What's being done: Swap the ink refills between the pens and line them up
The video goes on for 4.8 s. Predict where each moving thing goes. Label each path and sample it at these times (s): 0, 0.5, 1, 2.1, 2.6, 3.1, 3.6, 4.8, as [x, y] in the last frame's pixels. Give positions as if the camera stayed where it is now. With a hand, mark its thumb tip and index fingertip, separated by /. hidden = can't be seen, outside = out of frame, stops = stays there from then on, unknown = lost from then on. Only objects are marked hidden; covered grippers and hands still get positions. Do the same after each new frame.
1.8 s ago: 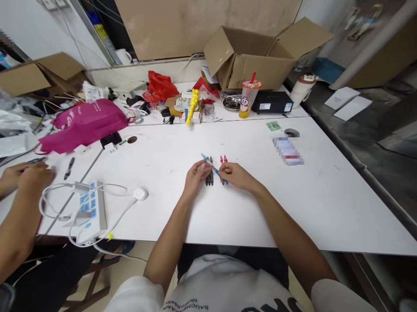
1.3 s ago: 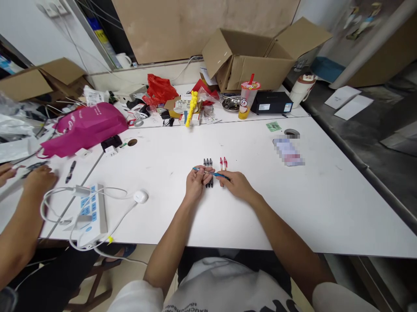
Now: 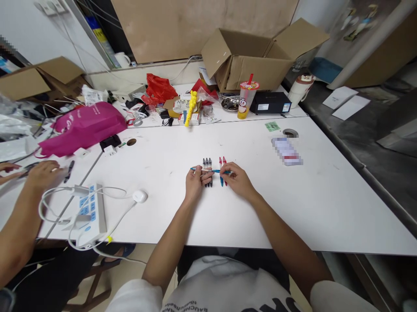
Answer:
blue gel pen: [207, 171] [197, 168] [206, 170] stops
left hand: [200, 163]/[202, 169] [189, 162]/[192, 167] [196, 162]/[197, 168] stops
right hand: [221, 175]/[220, 175] [231, 169]/[229, 168] [221, 174]/[221, 174] [225, 169]/[231, 178] [224, 172]/[223, 171] [223, 175]/[218, 172] stops

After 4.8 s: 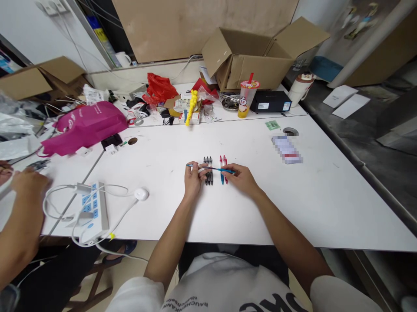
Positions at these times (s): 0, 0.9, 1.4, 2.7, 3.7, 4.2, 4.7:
blue gel pen: [207, 167] [210, 170] [210, 170] [213, 167] [218, 170] stops
left hand: [198, 161]/[197, 166] [205, 164]/[204, 167] [205, 164]/[203, 168] [204, 165]/[196, 156] [208, 183]/[222, 174] [206, 180]/[218, 171] [205, 177]/[212, 166]
right hand: [222, 173]/[221, 171] [221, 173]/[220, 174] [220, 173]/[222, 178] [217, 180]/[226, 188] [242, 176]/[236, 168] unknown

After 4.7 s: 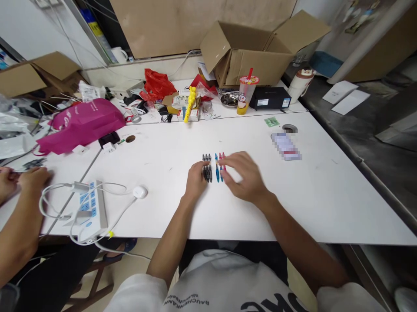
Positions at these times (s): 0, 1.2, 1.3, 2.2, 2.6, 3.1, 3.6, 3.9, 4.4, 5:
black gel pen: [210, 168] [209, 168] [208, 168] [210, 167] [210, 167] [208, 167] [208, 167] [206, 167] [196, 165] [206, 168]
left hand: [204, 175]/[210, 164] [197, 159]/[199, 159] [198, 159]/[200, 160] [207, 162]/[205, 164] [205, 161]/[204, 164] [204, 160]/[202, 164] [202, 160]/[201, 165] [198, 159]/[198, 165] [190, 159]/[191, 165] [199, 161]/[198, 166]

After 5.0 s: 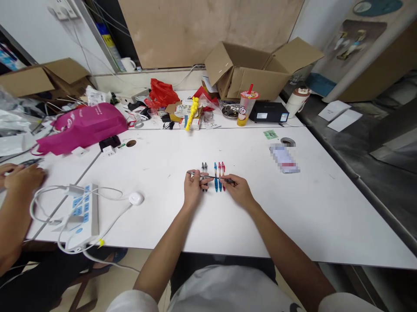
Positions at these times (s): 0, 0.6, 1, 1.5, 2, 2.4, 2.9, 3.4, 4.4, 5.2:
black gel pen: [206, 176] [194, 171] [194, 173] [202, 175] [205, 176] [209, 177] stops
left hand: [199, 169]/[198, 174] [190, 166]/[190, 171] [191, 166]/[192, 171] [199, 168]/[197, 173] [203, 170]/[199, 173] [207, 172]/[203, 174] stops
right hand: [220, 181]/[219, 181] [227, 176]/[227, 180] [225, 179]/[225, 182] [225, 177]/[221, 175] [222, 183]/[219, 181] [221, 183]/[219, 178] [220, 182]/[219, 181] [221, 181]/[219, 181] [217, 184]/[218, 188] [217, 183]/[215, 193]

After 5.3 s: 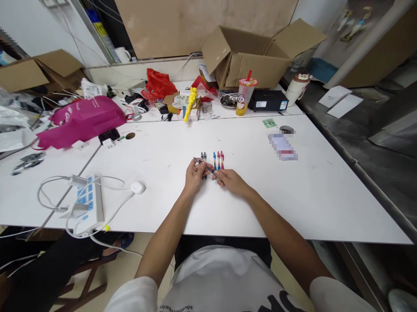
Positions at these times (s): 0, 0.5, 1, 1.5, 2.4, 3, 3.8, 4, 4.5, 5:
left hand: [206, 162]/[204, 163] [205, 160]/[199, 156] [202, 159]/[198, 155] [205, 168]/[207, 164] [201, 169]/[204, 160] [196, 156]/[197, 157] [200, 157]/[197, 158] [200, 157]/[197, 160] [200, 156]/[197, 161] [192, 155]/[191, 161]
right hand: [215, 171]/[213, 181] [222, 165]/[217, 169] [209, 183]/[204, 174] [209, 178]/[206, 170] [206, 174]/[203, 171] [215, 170]/[211, 168] [217, 168]/[215, 162] stops

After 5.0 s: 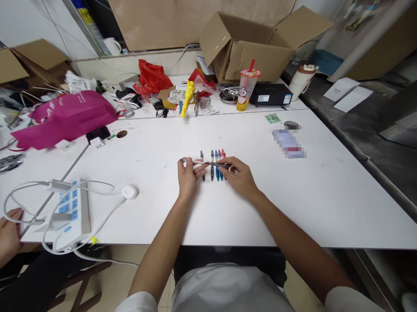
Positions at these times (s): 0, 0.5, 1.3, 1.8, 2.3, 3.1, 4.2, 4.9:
black gel pen: [199, 162] [190, 159] [187, 161] [205, 164] [199, 162] [209, 166] stops
left hand: [190, 154]/[190, 161] [181, 153]/[181, 160] [182, 153]/[183, 159] [198, 157]/[196, 163] [191, 155]/[190, 161] [207, 160]/[204, 165] stops
right hand: [221, 167]/[218, 165] [234, 160]/[235, 158] [227, 162]/[227, 167] [220, 169]/[219, 168] [224, 167]/[222, 163] [221, 169]/[217, 169] [221, 169]/[221, 172] [219, 171]/[220, 179]

